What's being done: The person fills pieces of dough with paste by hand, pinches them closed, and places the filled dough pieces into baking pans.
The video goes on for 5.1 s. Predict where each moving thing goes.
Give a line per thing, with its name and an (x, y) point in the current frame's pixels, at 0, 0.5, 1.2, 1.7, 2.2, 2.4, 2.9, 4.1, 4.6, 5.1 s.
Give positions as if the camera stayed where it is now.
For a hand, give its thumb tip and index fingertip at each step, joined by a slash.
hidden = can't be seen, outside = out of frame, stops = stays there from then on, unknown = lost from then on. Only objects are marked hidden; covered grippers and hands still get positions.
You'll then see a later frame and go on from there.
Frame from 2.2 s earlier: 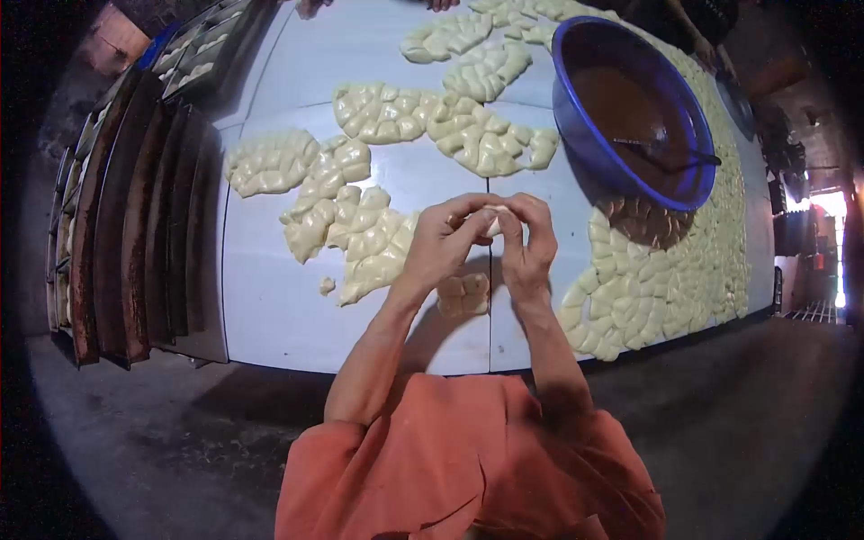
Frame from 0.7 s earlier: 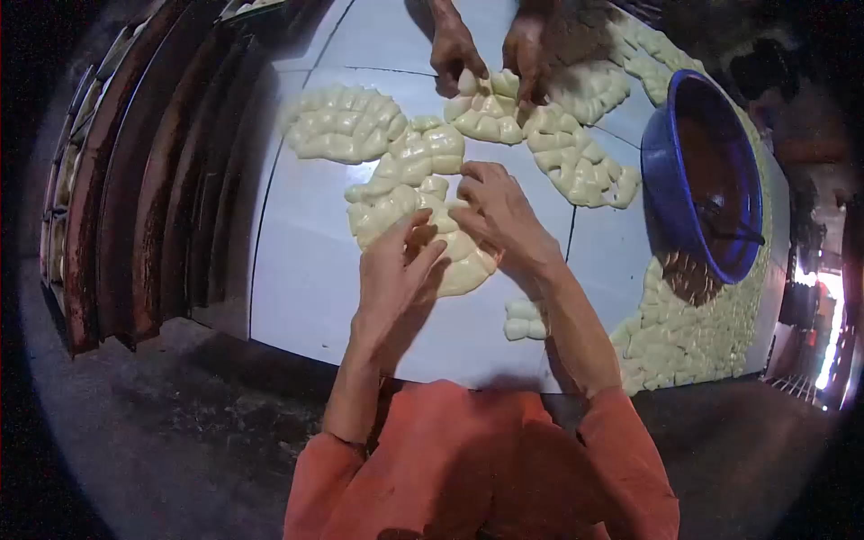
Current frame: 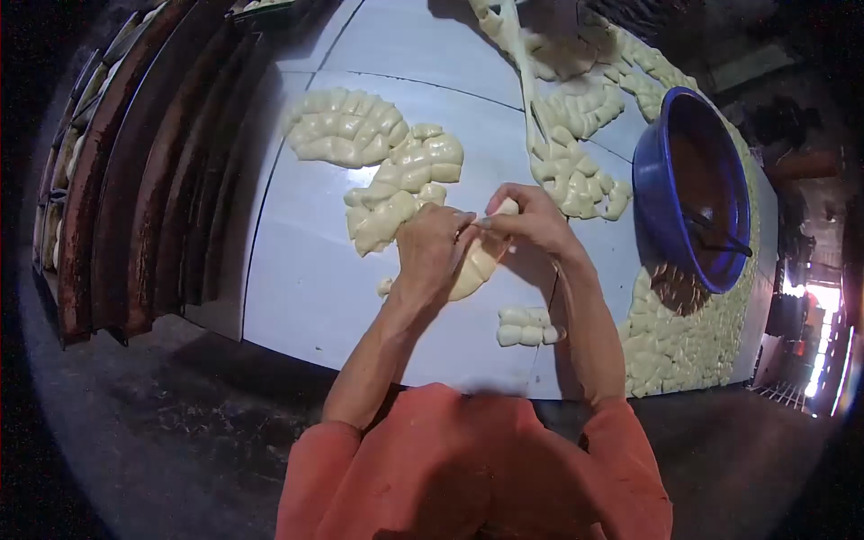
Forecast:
pale dough piece: (504, 212) (559, 220) (649, 278) (676, 221) (689, 241) (652, 253) (599, 238) (583, 308) (553, 324) (554, 315)
left hand: (474, 225)/(473, 214) (548, 258)/(519, 181) (665, 307)/(646, 217) (621, 275)/(613, 239) (666, 250)/(661, 242) (637, 242)/(642, 244) (607, 243)/(596, 224) (576, 299)/(563, 255) (542, 340)/(552, 309) (503, 318)/(499, 277)
right hand: (491, 220)/(492, 213) (567, 226)/(560, 196) (669, 274)/(659, 255) (679, 218)/(676, 212) (715, 220)/(708, 217) (691, 246)/(672, 235) (602, 252)/(606, 237) (590, 315)/(589, 298) (550, 341)/(559, 313) (538, 280)/(547, 252)

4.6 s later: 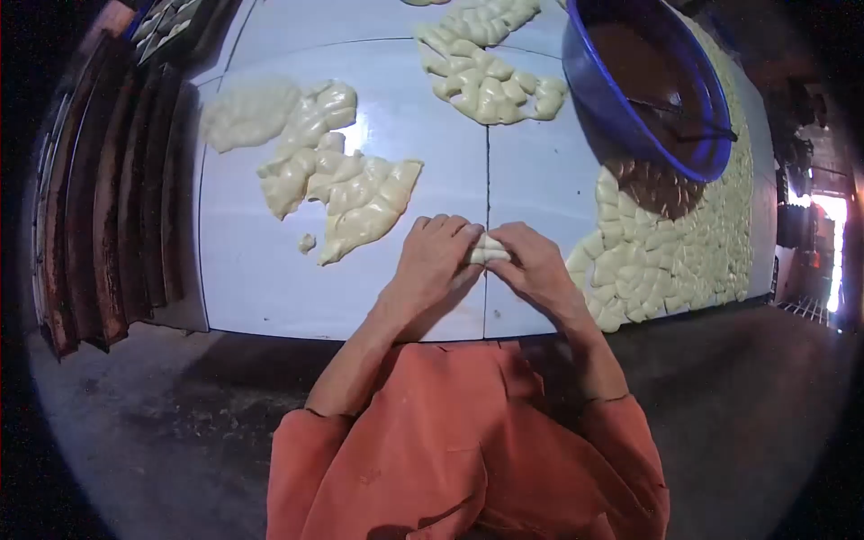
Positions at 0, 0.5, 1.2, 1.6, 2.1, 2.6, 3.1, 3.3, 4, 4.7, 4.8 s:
small curled dough scrap: hidden hidden hidden (334, 63) (356, 80) outside (370, 70) stops
pale dough piece: hidden hidden hidden hidden hidden hidden hidden (391, 170) (407, 178) stops
left hand: (479, 265)/(480, 227) (410, 245)/(392, 200) (302, 120)/(292, 106) (297, 101)/(284, 87) (319, 92)/(308, 76) (325, 92)/(320, 85) (317, 130)/(308, 109) (372, 164)/(378, 143) (374, 180)/(376, 179) (393, 197)/(383, 129) (403, 199)/(382, 121)
right hand: (490, 265)/(493, 231) (440, 193)/(449, 162) (329, 73)/(346, 62) (320, 50)/(325, 45) (350, 77)/(353, 68) outside (393, 142)/(394, 127) (396, 177)/(403, 161) (407, 176)/(408, 179) (414, 178)/(412, 163) (403, 178)/(399, 163)

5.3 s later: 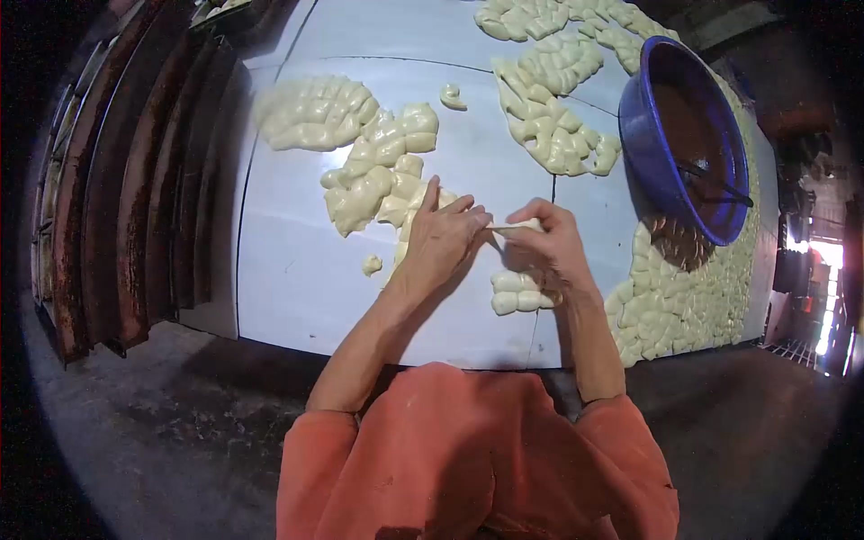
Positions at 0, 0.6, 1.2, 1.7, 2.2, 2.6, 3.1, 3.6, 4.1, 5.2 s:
pale dough piece: (527, 225) (560, 231) (640, 261) (679, 177) (718, 197) (658, 224) (596, 207) (602, 217) (607, 241) (577, 295)
left hand: (484, 231)/(485, 216) (553, 240)/(547, 207) (650, 277)/(635, 203) (613, 237)/(605, 208) (643, 234)/(634, 218) (631, 205)/(635, 209) (590, 205)/(580, 192) (600, 215)/(591, 202) (611, 232)/(615, 222) (504, 262)/(498, 238)
right hand: (509, 229)/(513, 221) (559, 228)/(555, 204) (661, 243)/(645, 237) (675, 172)/(671, 169) (721, 176)/(715, 174) (686, 224)/(676, 206) (596, 218)/(599, 205) (588, 235)/(596, 214) (608, 223)/(615, 229) (583, 294)/(583, 278)

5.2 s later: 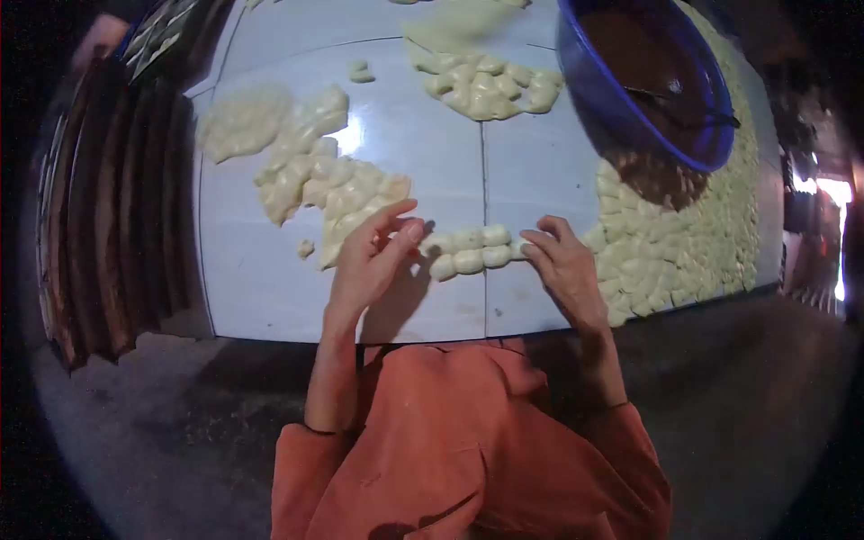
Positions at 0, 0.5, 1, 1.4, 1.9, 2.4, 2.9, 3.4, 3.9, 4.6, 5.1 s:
pale dough piece: hidden (388, 189) (396, 193) (398, 193) (409, 198) (410, 201) (444, 166) (391, 206) (334, 214) (370, 232) (482, 195)
left hand: (415, 222)/(414, 199) (306, 247)/(309, 243) (375, 191)/(382, 179) (369, 189)/(376, 184) (356, 180)/(356, 127) (389, 214)/(383, 191) (407, 228)/(389, 182) (365, 229)/(365, 204) (301, 252)/(300, 241) (351, 237)/(351, 221) (368, 72)/(360, 45)
right hand: (531, 247)/(530, 228) (403, 189)/(412, 175) (403, 184)/(406, 170) (391, 193)/(396, 190) (413, 215)/(418, 185) (399, 206)/(404, 192) (459, 157)/(448, 134) (389, 199)/(393, 180) (323, 220)/(334, 209) (355, 240)/(358, 228) (481, 204)/(485, 172)

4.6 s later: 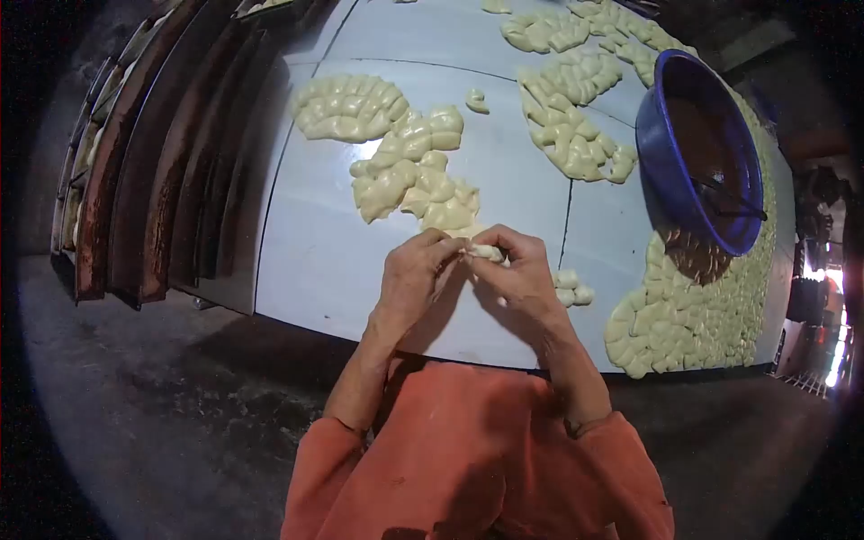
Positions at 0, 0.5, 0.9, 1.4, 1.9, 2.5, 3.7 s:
pale dough piece: (485, 252) (582, 245) (611, 253) (646, 245) (702, 184) (720, 198) (606, 222)
left hand: (459, 253)/(463, 238) (489, 105)/(487, 78) (521, 128)/(499, 63) (667, 264)/(652, 201) (627, 244)/(620, 209) (665, 237)/(656, 224) (613, 196)/(608, 194)
right hand: (470, 256)/(471, 246) (581, 251)/(584, 226) (606, 251)/(614, 247) (662, 238)/(658, 226) (711, 174)/(708, 168) (730, 180)/(727, 170) (609, 217)/(603, 202)

